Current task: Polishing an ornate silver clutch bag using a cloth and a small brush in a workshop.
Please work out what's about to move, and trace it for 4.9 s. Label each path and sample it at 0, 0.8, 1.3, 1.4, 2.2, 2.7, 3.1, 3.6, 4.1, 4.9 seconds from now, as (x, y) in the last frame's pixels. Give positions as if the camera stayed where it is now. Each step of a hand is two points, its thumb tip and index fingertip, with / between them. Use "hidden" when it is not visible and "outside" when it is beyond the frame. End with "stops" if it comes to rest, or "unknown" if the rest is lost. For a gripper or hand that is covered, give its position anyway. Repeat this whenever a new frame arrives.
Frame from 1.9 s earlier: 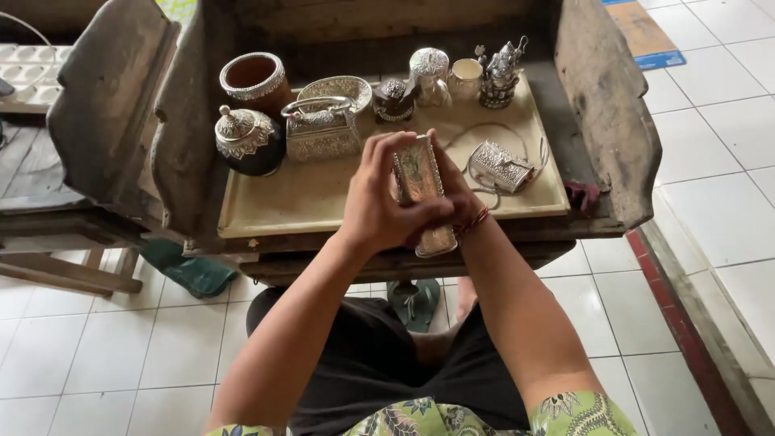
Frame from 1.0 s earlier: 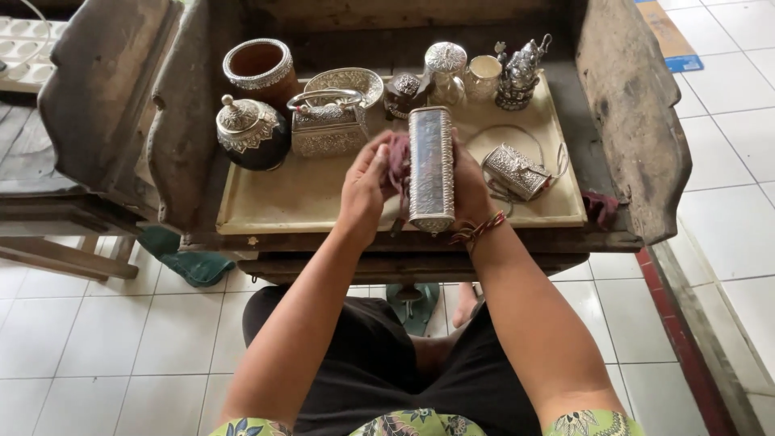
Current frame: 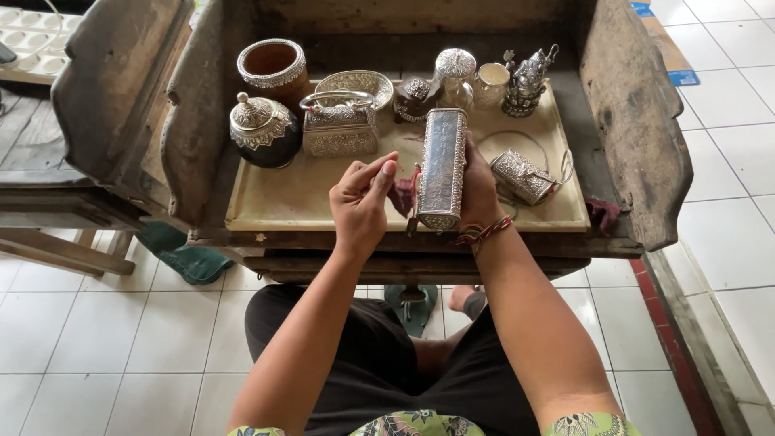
maroon polishing cloth: (402, 194) (434, 193) (439, 188) (433, 184) (408, 186) (411, 182) (441, 177) (446, 178) (436, 168) (440, 153)
left hand: (391, 167)/(389, 154) (447, 218)/(426, 199) (439, 209)/(435, 195) (437, 208)/(430, 190) (415, 213)/(408, 196) (422, 210)/(428, 194) (437, 210)/(447, 188) (446, 219)/(451, 189) (457, 217)/(449, 169) (463, 216)/(450, 160)
right hand: (462, 133)/(430, 149) (465, 132)/(430, 142) (464, 131)/(423, 146) (458, 127)/(418, 142) (462, 114)/(421, 150) (450, 127)/(412, 150) (441, 138)/(409, 158) (456, 122)/(410, 153) (424, 118)/(391, 142) (481, 96)/(439, 124)

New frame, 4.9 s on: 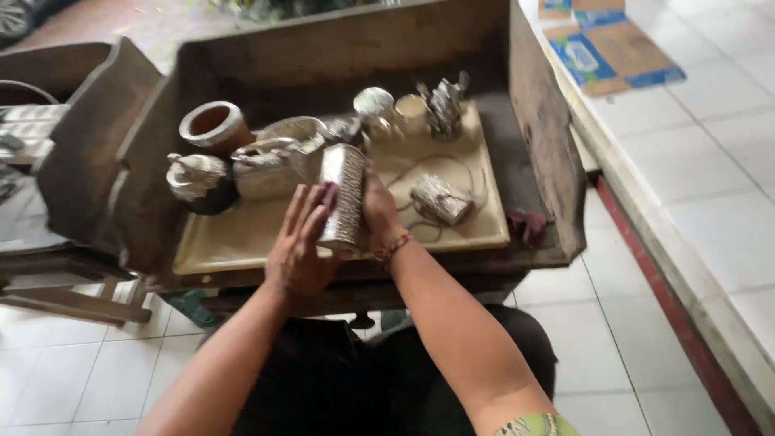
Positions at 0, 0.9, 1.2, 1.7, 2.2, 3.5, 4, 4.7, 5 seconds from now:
ornate silver clutch bag: (344, 197) (362, 210) (354, 203) (334, 206) (341, 208) (326, 217) stops
maroon polishing cloth: (328, 197) (348, 208) (341, 216) (317, 204) (322, 197) (326, 209) stops
left hand: (365, 248)/(332, 203) (369, 262)/(347, 216) (343, 259)/(347, 233) (361, 251)/(317, 202) (370, 255)/(319, 193) (378, 279)/(321, 209) (370, 282)/(323, 217) stops
right hand: (346, 147)/(340, 170) (358, 182)/(337, 197) (336, 177)/(338, 194) (325, 174)/(314, 196) (330, 167)/(321, 188) (290, 176)/(312, 196) (291, 179)/(317, 201) stops

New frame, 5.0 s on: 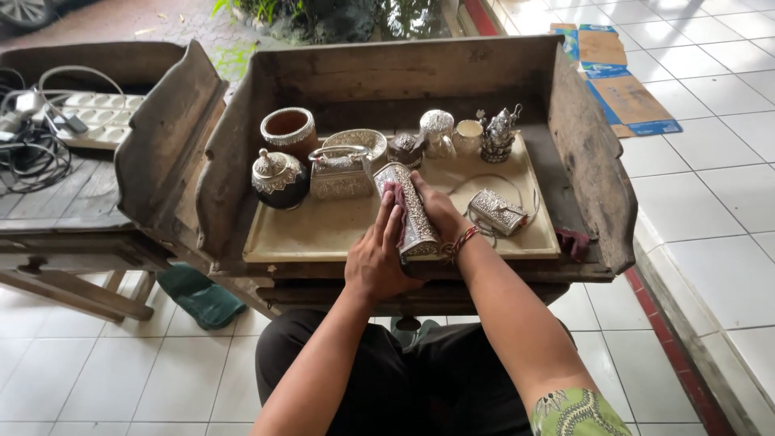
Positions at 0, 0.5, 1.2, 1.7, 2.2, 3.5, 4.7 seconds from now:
maroon polishing cloth: (395, 202) (394, 199) (380, 196) (383, 197) (387, 200) (398, 236) (407, 213)
left hand: (423, 281)/(398, 205) (430, 288)/(398, 204) (435, 262)/(381, 191) (431, 253)/(384, 196) (432, 255)/(383, 188) (418, 262)/(408, 237) (425, 259)/(398, 195)

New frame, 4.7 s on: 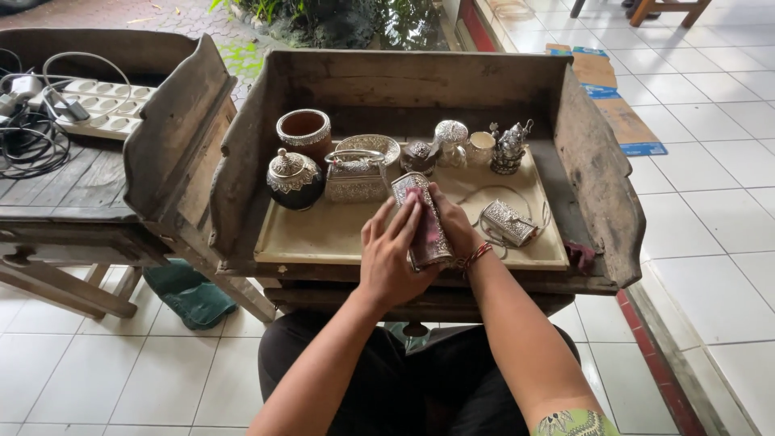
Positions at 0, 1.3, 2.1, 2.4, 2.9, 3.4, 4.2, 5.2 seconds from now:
maroon polishing cloth: (426, 222) (416, 201) (419, 236) (415, 207) (429, 249) (427, 256) (417, 220) (420, 243)
left hand: (441, 269)/(419, 204) (445, 277)/(408, 188) (453, 271)/(415, 224) (457, 279)/(405, 190) (466, 309)/(423, 228) (458, 316)/(419, 241) (450, 281)/(409, 207) (432, 268)/(416, 231)
right hand: (409, 179)/(405, 200) (406, 171)/(400, 201) (419, 182)/(415, 201) (421, 178)/(419, 196) (427, 180)/(423, 192) (422, 190)/(418, 202) (411, 181)/(405, 199) (412, 186)/(409, 199)

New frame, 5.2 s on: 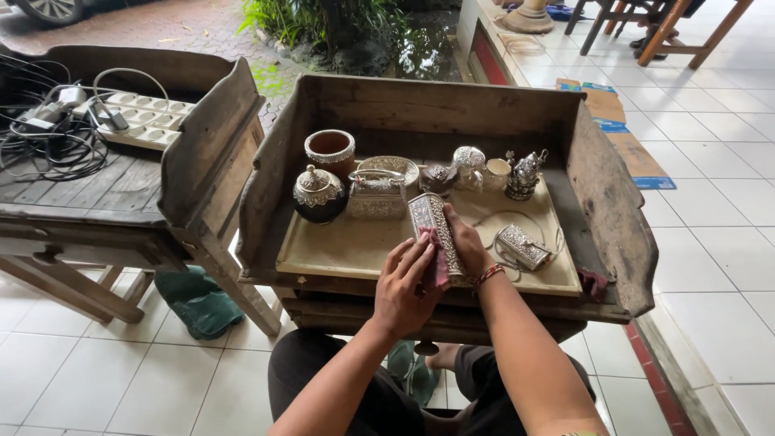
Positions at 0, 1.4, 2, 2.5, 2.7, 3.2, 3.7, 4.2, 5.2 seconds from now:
maroon polishing cloth: (436, 258) (438, 257) (439, 244) (437, 243) (438, 242) (432, 230) (435, 242) (438, 251) (442, 283)
left hand: (446, 283)/(433, 246) (450, 274)/(440, 244) (447, 281)/(435, 233) (453, 284)/(432, 228) (451, 285)/(433, 226) (460, 287)/(427, 213) (451, 288)/(434, 224) (455, 283)/(439, 229) (460, 296)/(438, 263)

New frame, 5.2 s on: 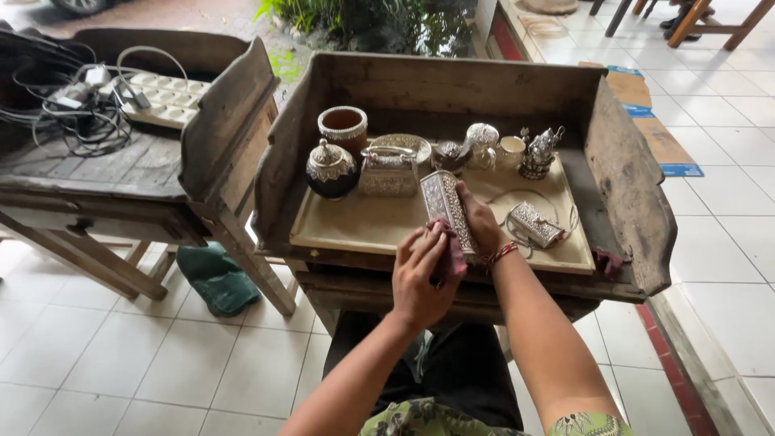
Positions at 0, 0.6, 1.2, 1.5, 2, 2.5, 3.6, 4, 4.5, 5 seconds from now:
ornate silver clutch bag: (447, 214) (450, 218) (448, 217) (448, 220) (450, 216) (450, 215) (451, 214) (450, 212) (460, 172) (460, 169)
maroon polishing cloth: (449, 254) (437, 207) (441, 223) (445, 224) (443, 221) (447, 226) (448, 235) (449, 232) (454, 166) (449, 141)
left hand: (467, 268)/(446, 234) (471, 269)/(426, 191) (469, 264)/(438, 204) (472, 276)/(438, 204) (469, 265)/(439, 201) (465, 261)/(442, 205) (470, 263)/(449, 214) (469, 250)/(447, 213) (465, 218)/(446, 149) (480, 196)/(439, 127)
right hand: (445, 186)/(436, 191) (450, 186)/(440, 185) (447, 180)/(435, 181) (451, 184)/(440, 188) (448, 177)/(439, 192) (450, 177)/(444, 193) (452, 176)/(444, 192) (448, 179)/(433, 195) (463, 144)/(464, 129) (443, 154)/(451, 128)

